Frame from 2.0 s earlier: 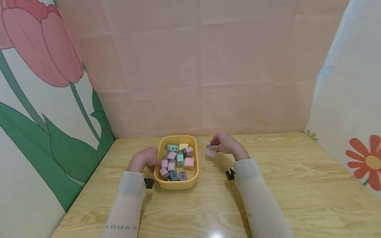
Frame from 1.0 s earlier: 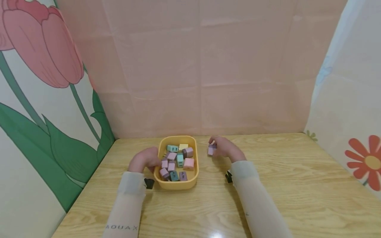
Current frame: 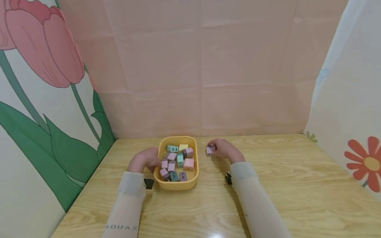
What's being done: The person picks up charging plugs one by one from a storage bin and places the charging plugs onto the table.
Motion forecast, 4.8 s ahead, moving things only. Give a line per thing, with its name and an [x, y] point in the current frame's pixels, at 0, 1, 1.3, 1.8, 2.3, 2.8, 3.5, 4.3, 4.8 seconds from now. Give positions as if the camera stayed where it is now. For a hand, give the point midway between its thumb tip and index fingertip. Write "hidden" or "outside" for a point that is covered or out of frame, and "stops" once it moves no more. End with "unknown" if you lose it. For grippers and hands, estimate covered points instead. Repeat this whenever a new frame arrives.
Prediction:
right hand: [219, 150] [219, 149] [219, 145] [213, 141] [199, 147] [195, 154] [193, 164] stops

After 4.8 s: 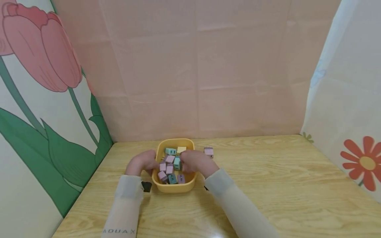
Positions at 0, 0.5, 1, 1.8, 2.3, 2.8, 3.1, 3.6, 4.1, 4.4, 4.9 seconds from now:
pink charging plug: hidden hidden [184, 167] [185, 164] [185, 160] [189, 153] [198, 145] [217, 139] [227, 143] [227, 145] [226, 149]
right hand: [194, 168] [194, 169] [193, 168] [193, 165] [193, 160] [198, 154] [206, 146] [226, 140] [235, 143] stops

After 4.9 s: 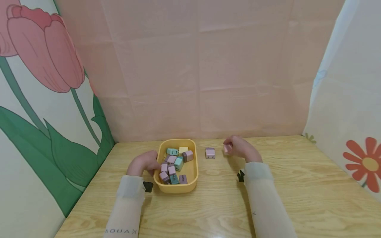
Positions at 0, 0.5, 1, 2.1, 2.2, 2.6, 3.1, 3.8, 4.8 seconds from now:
right hand: [236, 146] [234, 148] [233, 149] [233, 149] [233, 149] [232, 148] [231, 148] [228, 144] [193, 153]

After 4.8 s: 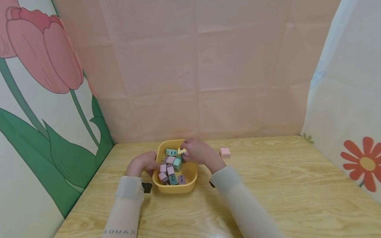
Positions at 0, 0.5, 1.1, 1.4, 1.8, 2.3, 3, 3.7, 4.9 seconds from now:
teal charging plug: [177, 163] [177, 163] [177, 164] [178, 164] [180, 165] [181, 167] [181, 167] [181, 165] [190, 152]
right hand: [192, 154] [187, 159] [185, 165] [185, 167] [188, 168] [189, 168] [190, 167] [189, 165] [199, 154]

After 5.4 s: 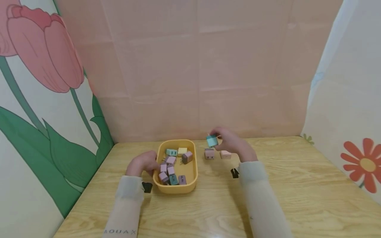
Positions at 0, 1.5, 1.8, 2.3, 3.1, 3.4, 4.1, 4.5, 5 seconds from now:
teal charging plug: [213, 141] [241, 150] stops
right hand: [222, 142] [251, 149] [251, 150] [250, 151] [252, 152] [252, 152] [252, 152] [252, 151] [248, 144]

